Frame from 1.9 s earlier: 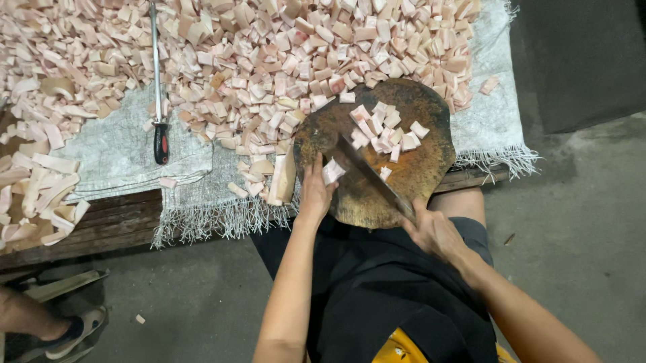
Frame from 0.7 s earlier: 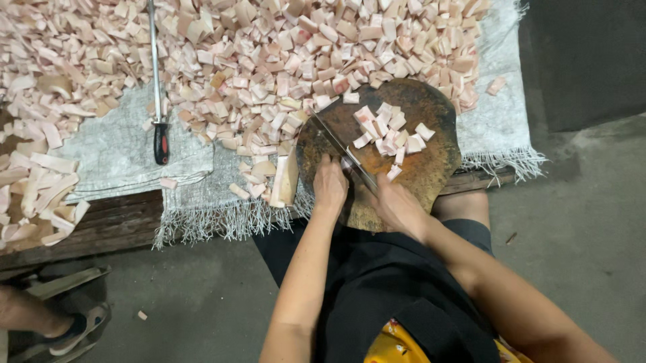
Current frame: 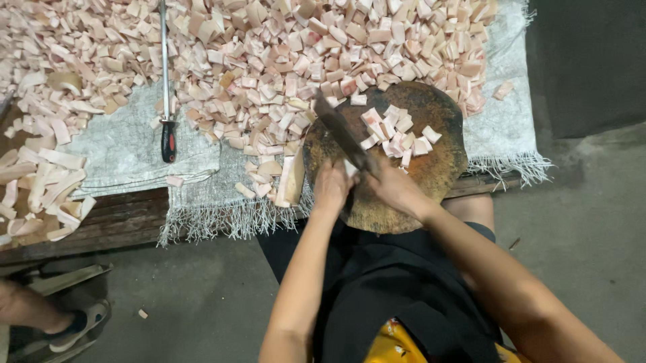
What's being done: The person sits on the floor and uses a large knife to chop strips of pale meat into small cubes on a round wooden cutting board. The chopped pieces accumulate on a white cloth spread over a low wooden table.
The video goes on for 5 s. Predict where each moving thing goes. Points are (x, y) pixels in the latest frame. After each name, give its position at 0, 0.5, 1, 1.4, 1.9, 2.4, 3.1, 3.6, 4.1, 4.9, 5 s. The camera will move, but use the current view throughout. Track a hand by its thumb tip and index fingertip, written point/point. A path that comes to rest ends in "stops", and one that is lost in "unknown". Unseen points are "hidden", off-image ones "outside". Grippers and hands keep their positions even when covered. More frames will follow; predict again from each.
large kitchen knife: (345, 138) (378, 167) (383, 191) (351, 156) (379, 191) (363, 153) (383, 180) (399, 165) (395, 162) (376, 173) (366, 162)
long pale meat strip: (296, 176) (296, 176) (296, 176) (296, 176) (296, 176) (296, 176) (296, 171) (282, 180) (347, 171) (329, 176) (329, 176)
left hand: (350, 177)/(339, 154) (346, 167)/(343, 156) (343, 164)/(338, 161) (342, 166)/(343, 165) (345, 171)/(345, 157) (345, 167)/(337, 155) (284, 175)/(277, 167) (290, 188)/(288, 177) (351, 182)/(343, 154) (347, 164)/(346, 164) (348, 165)/(348, 165)
right hand: (368, 175)/(382, 159) (399, 209)/(414, 205) (408, 235)/(420, 218) (374, 197)/(386, 189) (400, 231)/(412, 211) (390, 192)/(397, 186) (410, 219)/(423, 215) (421, 207)/(435, 199) (416, 207)/(431, 198) (398, 212)/(407, 209) (387, 202)/(399, 198)

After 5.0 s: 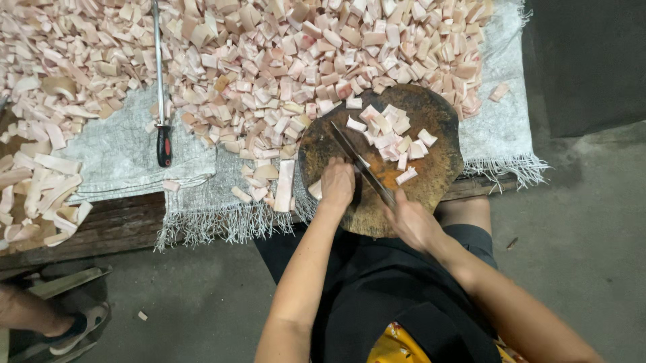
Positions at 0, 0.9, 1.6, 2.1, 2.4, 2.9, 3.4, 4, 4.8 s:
large kitchen knife: (364, 168) (347, 143) (383, 169) (378, 188) (350, 148) (382, 186) (357, 147) (379, 188) (361, 161)
long pale meat strip: (328, 183) (333, 179) (345, 166) (337, 168) (339, 172) (350, 167) (348, 168) (347, 163) (350, 162)
left hand: (347, 171)/(347, 171) (349, 167)/(351, 160) (347, 174)/(339, 157) (347, 164)/(347, 156) (348, 165)/(347, 165) (347, 167)/(350, 156) (352, 184)/(338, 149) (342, 164)/(342, 152) (351, 170)/(344, 156)
right hand: (386, 208)/(398, 204) (370, 179)/(381, 169) (408, 214)/(422, 212) (401, 225)/(416, 205) (371, 184)/(386, 174) (404, 227)/(417, 214) (377, 182)/(390, 174) (403, 227)/(416, 223) (385, 204)/(399, 194)

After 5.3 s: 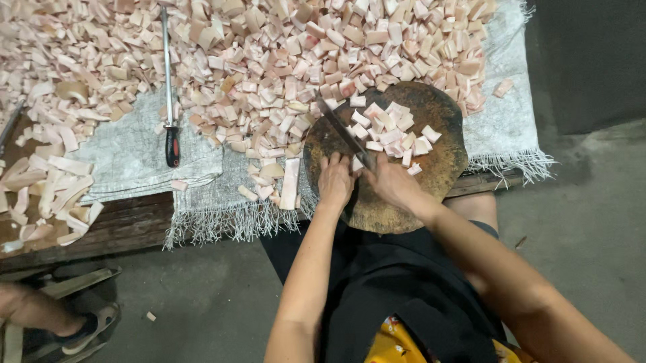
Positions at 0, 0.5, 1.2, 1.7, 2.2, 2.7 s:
large kitchen knife: (345, 135) (384, 173) (362, 162) (384, 193) (354, 141) (375, 171)
left hand: (355, 176)/(349, 163) (345, 177)/(341, 158) (348, 168)/(351, 155) (344, 174)/(347, 162) (354, 175)/(348, 157) (342, 168)/(338, 159)
right hand: (367, 171)/(382, 161) (408, 215)/(422, 209) (385, 200)/(398, 193) (402, 229)/(413, 219) (374, 178)/(387, 167) (402, 212)/(415, 216)

